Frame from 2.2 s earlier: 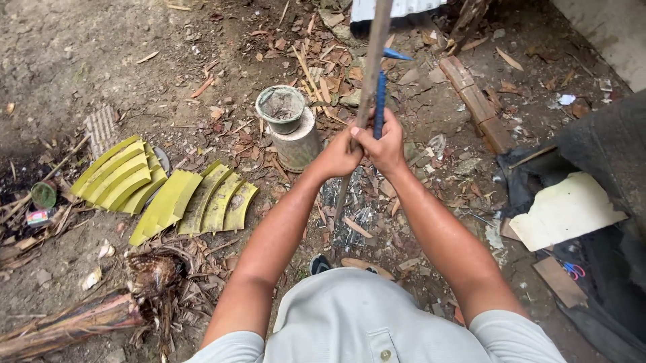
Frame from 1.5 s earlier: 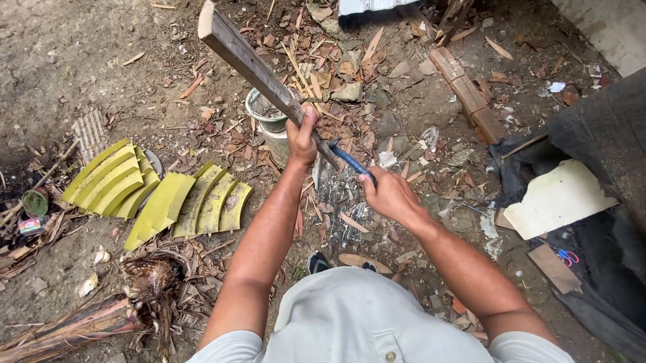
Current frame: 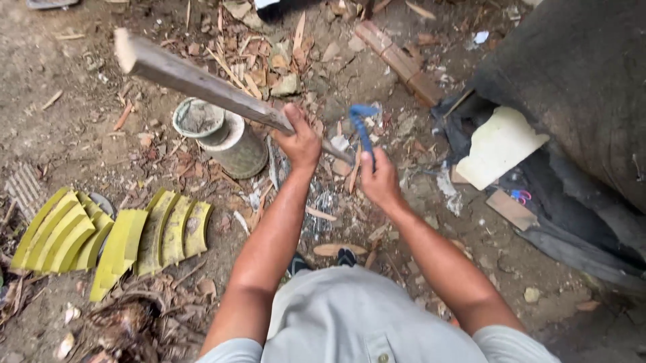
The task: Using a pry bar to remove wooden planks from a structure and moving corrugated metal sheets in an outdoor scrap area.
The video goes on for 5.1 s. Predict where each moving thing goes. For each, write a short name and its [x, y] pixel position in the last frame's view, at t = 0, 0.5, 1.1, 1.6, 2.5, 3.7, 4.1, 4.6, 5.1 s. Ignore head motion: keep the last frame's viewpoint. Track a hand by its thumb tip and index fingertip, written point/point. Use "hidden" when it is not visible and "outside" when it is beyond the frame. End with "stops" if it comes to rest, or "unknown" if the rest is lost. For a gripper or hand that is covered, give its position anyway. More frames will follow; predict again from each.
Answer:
long wooden plank: [242, 103] [266, 124] [290, 63] [313, 54] [325, 59] [338, 64] [331, 24] [345, 14] [325, 39]
blue pry bar: [363, 137] [361, 166] [386, 136] [403, 117] [408, 113] [419, 131] [407, 132] [407, 131] [417, 121]
left hand: [290, 100]/[301, 116] [299, 106]/[312, 113] [334, 79]/[344, 93] [368, 91]/[373, 110] [386, 91]/[380, 113] [391, 91]/[385, 112] [377, 53]/[376, 80] [376, 55]/[374, 80] [380, 76]/[381, 99]
right hand: [362, 151]/[365, 155] [369, 155]/[363, 168] [385, 135]/[375, 150] [385, 133]/[388, 137] [390, 135]/[396, 146] [399, 142]/[400, 154] [409, 151]/[408, 152] [405, 149]/[404, 155] [405, 126]/[399, 136]

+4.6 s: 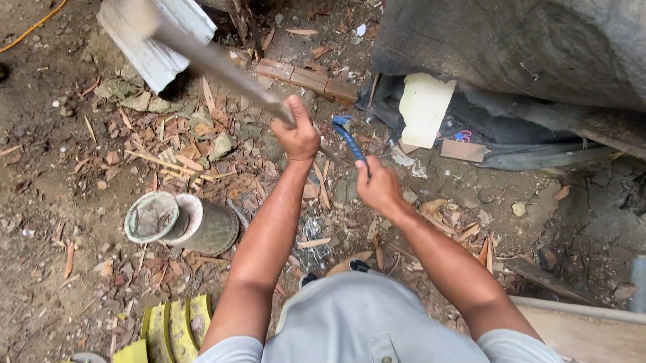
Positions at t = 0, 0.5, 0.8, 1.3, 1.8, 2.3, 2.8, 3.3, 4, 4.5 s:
long wooden plank: [247, 87] [241, 113] [261, 136] [217, 123] [230, 130] [238, 130] [245, 121] [236, 118] [218, 133] [233, 134]
blue pry bar: [354, 147] [357, 135] [360, 136] [395, 156] [371, 161] [362, 136] [356, 134] [379, 137] [360, 167] [341, 166]
left hand: [291, 105]/[301, 124] [304, 120]/[316, 136] [312, 133]/[318, 152] [261, 103]/[279, 124] [269, 109]/[287, 129] [273, 111]/[291, 130] [282, 108]/[298, 129] [273, 101]/[289, 123] [258, 107]/[278, 129] [271, 112]/[289, 133]
right hand: [362, 163]/[363, 168] [349, 145]/[349, 155] [345, 153]/[350, 160] [394, 144]/[382, 153] [366, 152]/[360, 162] [363, 153]/[362, 156] [355, 156]/[356, 151] [372, 156]/[371, 152] [360, 158]/[352, 170] [355, 158]/[348, 171]

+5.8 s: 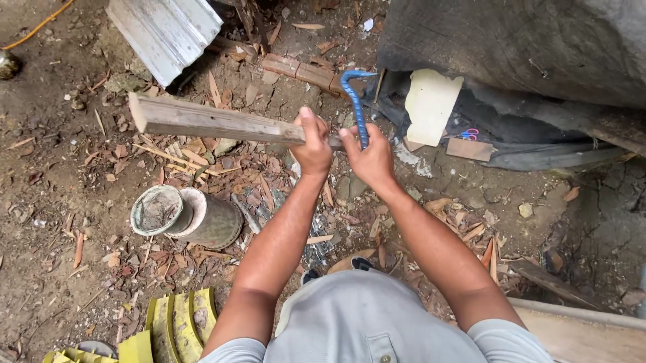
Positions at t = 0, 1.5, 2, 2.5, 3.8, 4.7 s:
long wooden plank: [247, 127] [240, 119] [231, 127] [237, 137] [228, 127] [261, 107]
blue pry bar: [359, 116] [372, 135] [376, 140] [364, 125] [379, 128] [388, 176]
left hand: [300, 110]/[313, 132] [287, 101]/[301, 123] [288, 108]/[302, 130] [307, 119]/[317, 142] [310, 117]/[317, 141] [328, 121]/[329, 145]
right hand: [345, 133]/[354, 134] [374, 155]/[373, 157] [369, 134]/[362, 147] [357, 145]/[363, 140] [361, 144]/[371, 147] [392, 186]/[405, 195]

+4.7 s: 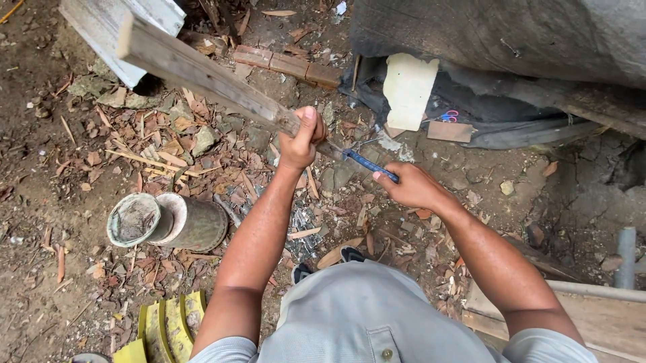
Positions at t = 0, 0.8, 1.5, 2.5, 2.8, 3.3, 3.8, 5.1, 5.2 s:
long wooden plank: [237, 95] [206, 92] [345, 113] [343, 130] [296, 150] [220, 242] [243, 216] [201, 177] [196, 171]
blue pry bar: [371, 166] [396, 172] [398, 176] [392, 160] [361, 178] [300, 232] [273, 234] [269, 228] [290, 227]
left hand: [310, 110]/[311, 135] [176, 64]/[206, 96] [360, 131]/[367, 133] [373, 152]/[375, 151] [347, 165]/[352, 157] [268, 262]/[254, 247] [205, 277]/[214, 272] [172, 210]/[177, 194] [166, 195]/[171, 183]
right hand: [376, 176]/[388, 185] [392, 176]/[394, 186] [393, 182]/[398, 194] [385, 174]/[382, 175] [352, 186]/[354, 195] [302, 250]/[304, 244] [273, 250]/[281, 250] [257, 241]/[260, 231] [275, 243]/[282, 229]

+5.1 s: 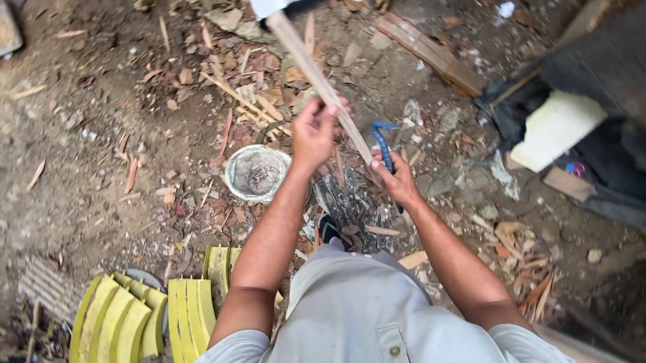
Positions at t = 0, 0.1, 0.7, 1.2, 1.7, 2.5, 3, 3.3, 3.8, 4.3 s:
long wooden plank: [325, 93] [327, 84] [522, 145] outside outside outside outside outside stops
blue pry bar: [387, 157] [408, 162] [498, 250] outside outside outside outside outside outside [585, 332]
left hand: [334, 107]/[336, 95] [339, 89]/[341, 80] [591, 183]/[563, 178] outside outside outside outside outside/[622, 361] [621, 359]/[611, 348] [590, 322]/[578, 311]
right hand: [373, 167]/[374, 159] [391, 173]/[397, 163] [487, 253]/[490, 253] outside outside outside outside outside outside [586, 341]/[587, 334]

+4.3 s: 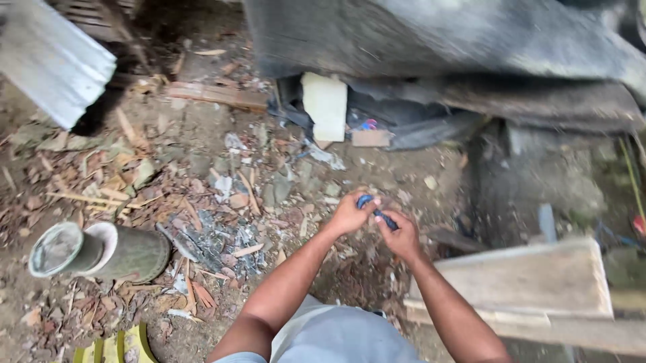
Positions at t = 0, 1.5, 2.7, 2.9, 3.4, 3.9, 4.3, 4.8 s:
blue pry bar: [380, 214] [177, 149] [140, 131] [153, 112] [162, 62] [176, 31] [193, 12] [159, 19]
left hand: [379, 203]/[376, 201] [156, 132]/[158, 133] [82, 131]/[89, 132] [67, 130]/[79, 134] [35, 108]/[53, 114] [54, 83]/[68, 90] [27, 106]/[40, 116] [29, 97]/[42, 108]
right hand: [378, 219]/[379, 214] [189, 159]/[199, 161] [153, 144]/[166, 150] [160, 125]/[166, 131] [155, 71]/[172, 85] [172, 43]/[178, 46] [188, 21]/[208, 12] [161, 26]/[169, 26]

